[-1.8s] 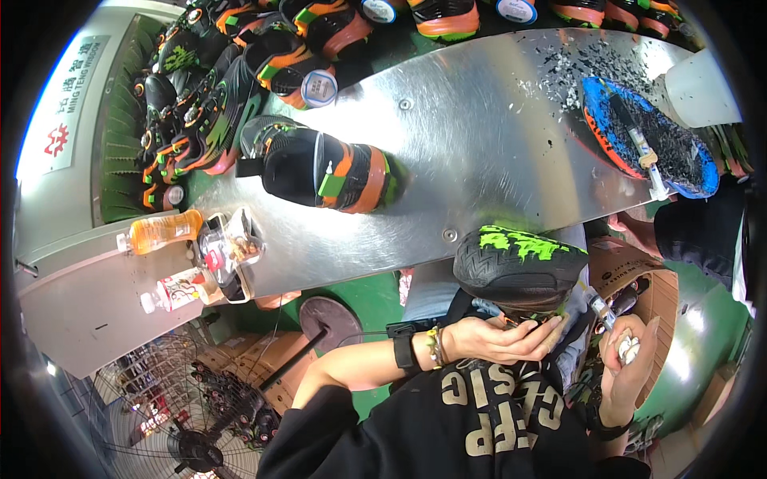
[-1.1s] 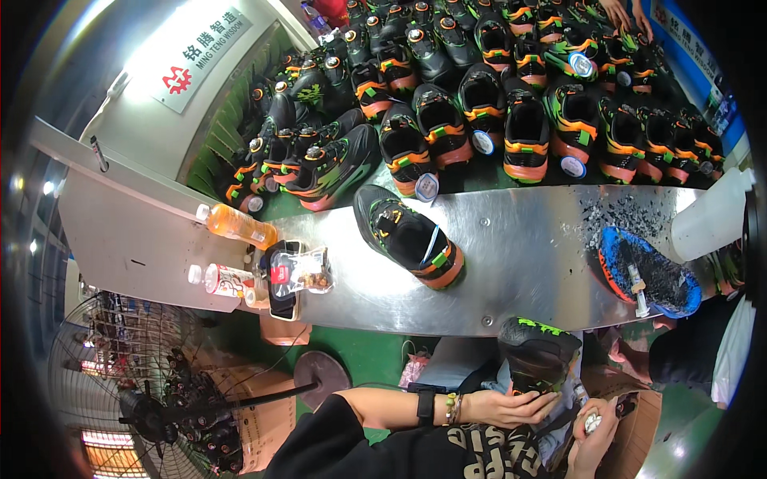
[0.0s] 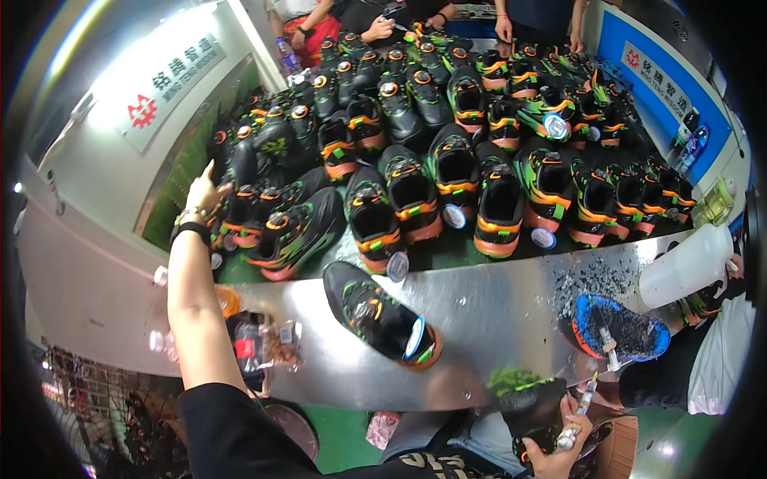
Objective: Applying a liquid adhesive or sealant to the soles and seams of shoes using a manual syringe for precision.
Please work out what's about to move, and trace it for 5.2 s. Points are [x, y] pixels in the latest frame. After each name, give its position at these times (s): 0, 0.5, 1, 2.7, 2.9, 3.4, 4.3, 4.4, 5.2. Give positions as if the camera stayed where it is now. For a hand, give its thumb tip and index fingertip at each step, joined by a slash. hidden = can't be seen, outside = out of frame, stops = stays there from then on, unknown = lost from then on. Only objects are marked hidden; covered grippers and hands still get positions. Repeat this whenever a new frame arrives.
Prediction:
black sneaker with green and orange trim: [533, 417] [543, 420] [552, 418] [540, 409] stops
clear syringe with yellow tip: [580, 413] [587, 403] [594, 404] [584, 399] stops
black sneaker with green and orange trim: [297, 234] [297, 234] [297, 234] [297, 234] [298, 231] [300, 207] [302, 213] [304, 213] [305, 224]
black sneaker with green and orange trim and round tag: [373, 218] [373, 218] [373, 218] [373, 218] [373, 218] [373, 218] [373, 218] [373, 218] [364, 205]
black sneaker with green and orange trim: [242, 162] [242, 167] [241, 168] [217, 205] stops
left hand: [227, 185]/[214, 157] [221, 199]/[225, 164] [231, 197]/[227, 161] [258, 240]/[255, 209] [265, 224]/[256, 194] [263, 214]/[268, 185] [264, 207]/[276, 192] [268, 207]/[278, 191] [377, 250]/[364, 202]
right hand: [527, 441]/[567, 414] [537, 438]/[575, 408] [538, 439]/[575, 407] [537, 434]/[575, 400] [534, 434]/[572, 401] [531, 434]/[568, 404] [537, 430]/[574, 402] [537, 429]/[575, 402] [532, 431]/[570, 407]

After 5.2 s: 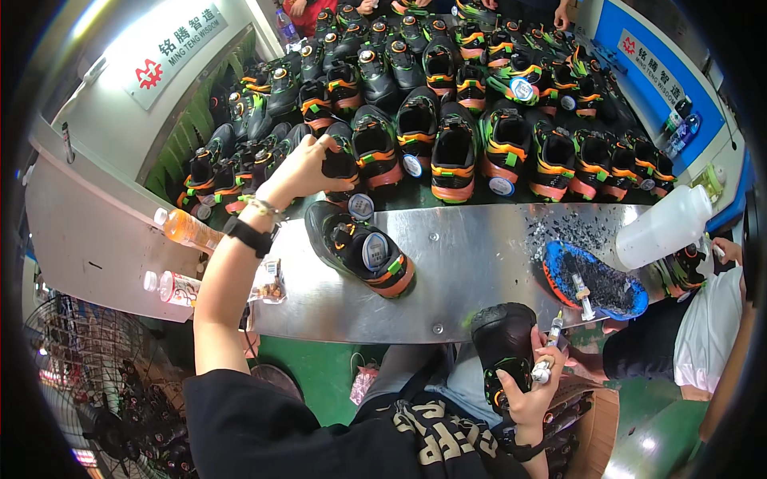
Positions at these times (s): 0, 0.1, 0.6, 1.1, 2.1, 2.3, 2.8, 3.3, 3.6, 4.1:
black sneaker with green and orange trim: [505, 352] [504, 352] [500, 352] [500, 351] [492, 351] [493, 352] [488, 352] [487, 355] [488, 354] [480, 355]
clear syringe with yellow tip: [549, 347] [549, 347] [547, 349] [544, 347] [536, 348] [536, 351] [533, 351] [532, 351] [531, 350] [523, 354]
left hand: [348, 191]/[339, 151] [343, 200]/[338, 143] [355, 182]/[345, 127] [353, 154]/[340, 140] [354, 145]/[339, 144] [350, 145]/[342, 143] [340, 142]/[344, 140] [340, 139]/[342, 126] [343, 154]/[332, 137] [336, 150]/[333, 136]
right hand: [499, 375]/[537, 351] [500, 376]/[539, 352] [496, 374]/[533, 354] [493, 377]/[531, 353] [488, 377]/[522, 355] [487, 380]/[522, 355] [484, 381]/[519, 359] [484, 381]/[518, 359] [483, 380]/[516, 359] [479, 381]/[509, 362]

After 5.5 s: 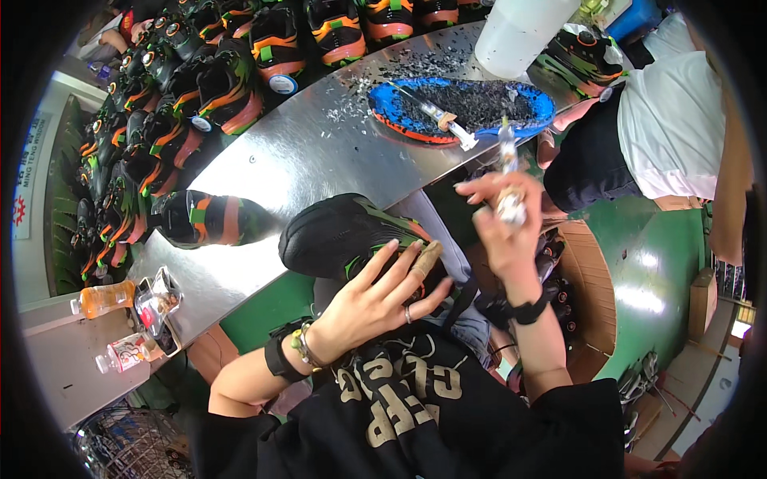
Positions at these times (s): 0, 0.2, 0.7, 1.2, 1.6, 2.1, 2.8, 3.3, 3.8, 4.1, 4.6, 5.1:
black sneaker with green and orange trim: [354, 243] [360, 245] [332, 232] [337, 242] [337, 241] [336, 241] [348, 229] [349, 191] [357, 179] [358, 170] [354, 166] [350, 192]
clear syringe with yellow tip: [508, 170] [518, 122] [525, 149] [491, 255] [471, 260] [476, 257] [469, 270] [449, 214] [453, 217] [451, 219] [456, 222] [533, 118]
left hand: [404, 296]/[440, 286] [377, 297]/[399, 303] [350, 280]/[365, 284] [352, 297]/[363, 295] [353, 293]/[368, 295] [349, 296]/[370, 293] [322, 269]/[310, 236] [342, 221]/[321, 153] [356, 214]/[338, 146] [354, 203]/[336, 137] [350, 200]/[336, 130] [343, 231]/[357, 217]
right hand: [475, 206]/[497, 176] [547, 136]/[521, 130] [567, 154]/[528, 160] [615, 272]/[514, 274] [587, 274]/[480, 283] [560, 244]/[514, 284] [566, 272]/[492, 304] [523, 214]/[461, 267] [520, 223]/[461, 271] [502, 246]/[458, 266] [504, 272]/[463, 271] [594, 141]/[539, 133]

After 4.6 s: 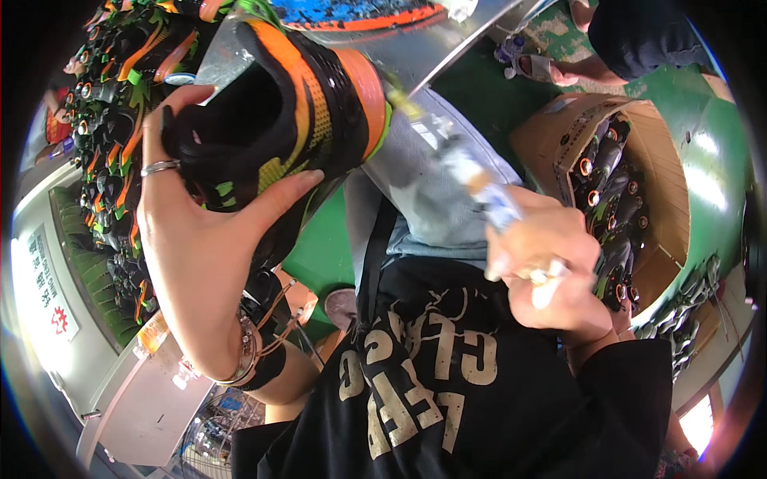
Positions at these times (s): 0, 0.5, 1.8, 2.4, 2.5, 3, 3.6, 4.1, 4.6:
black sneaker with green and orange trim: [276, 126] [303, 166] [322, 202] [320, 201] [320, 201] [313, 200] [309, 191] [292, 193] [317, 173]
clear syringe with yellow tip: [473, 177] outside [578, 115] [553, 90] [559, 96] [579, 84] [435, 82] [419, 63] hidden
left hand: [293, 178]/[222, 95] [306, 219]/[297, 217] [331, 320]/[340, 312] [352, 286]/[350, 307] [355, 280]/[351, 308] [347, 299]/[343, 306] [355, 267]/[352, 272] [357, 260]/[350, 270] [348, 240]/[345, 255]

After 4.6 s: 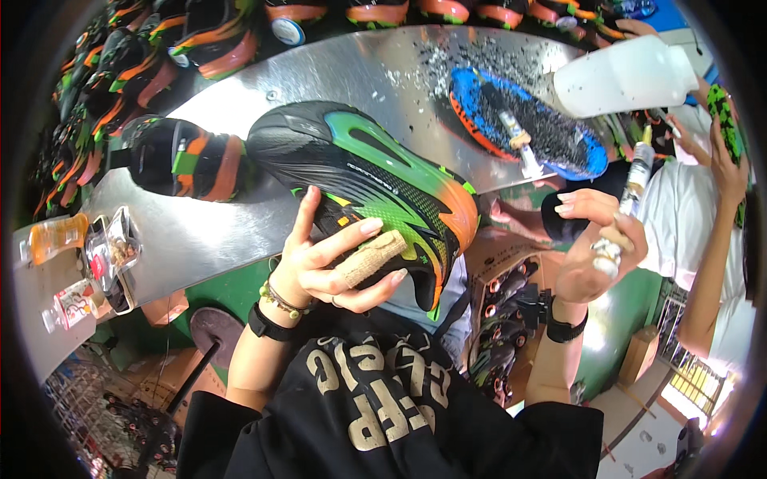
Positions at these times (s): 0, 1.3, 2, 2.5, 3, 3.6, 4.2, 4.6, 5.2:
black sneaker with green and orange trim: [369, 198] [406, 130] [373, 105] [357, 85] outside hidden outside stops
clear syringe with yellow tip: [632, 192] [511, 31] stops
black sneaker with green and orange trim and round tag: [186, 159] [186, 159] [287, 152] [297, 150] hidden outside hidden hidden hidden
left hand: [381, 265]/[397, 275] [249, 293]/[233, 277] [357, 231]/[324, 221] [220, 214]/[202, 196] [221, 219]/[218, 212] [227, 232]/[224, 227] [239, 190]/[217, 171] [262, 212]/[262, 201] [276, 214]/[275, 218]
right hand: [605, 281]/[622, 204] [552, 197]/[553, 175] [417, 207]/[447, 172] [356, 165]/[397, 145] unknown

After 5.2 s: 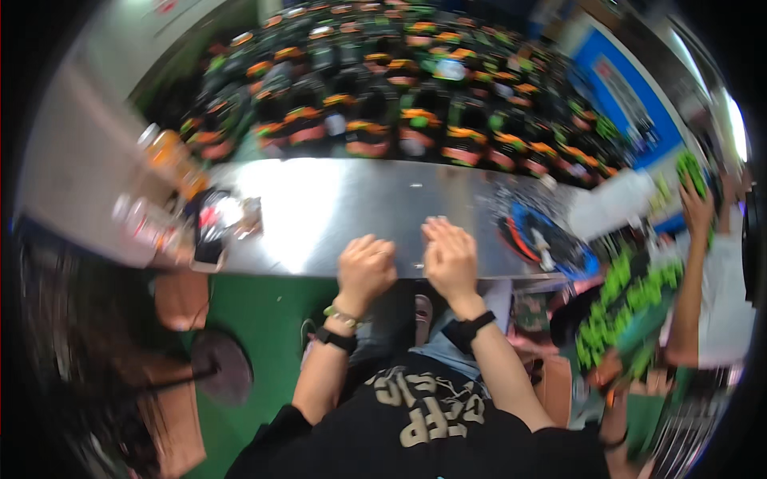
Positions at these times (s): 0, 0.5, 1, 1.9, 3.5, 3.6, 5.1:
clear syringe with yellow tip: [545, 181] [545, 181] [545, 181] [539, 184] [571, 260] [562, 259] [534, 285]
black sneaker with green and orange trim: hidden hidden [456, 197] [456, 197] [462, 269] stops
left hand: [386, 256]/[387, 257] [367, 258]/[371, 260] [337, 240]/[336, 222] [353, 247]/[357, 236] [463, 329]/[472, 325] [463, 332]/[473, 327] [457, 318]/[460, 302]
right hand: [435, 243]/[430, 227] [404, 305]/[397, 287] [507, 285]/[503, 260] [535, 192]/[539, 176] [625, 292]/[578, 281] [623, 292]/[572, 282] [614, 297]/[547, 303]

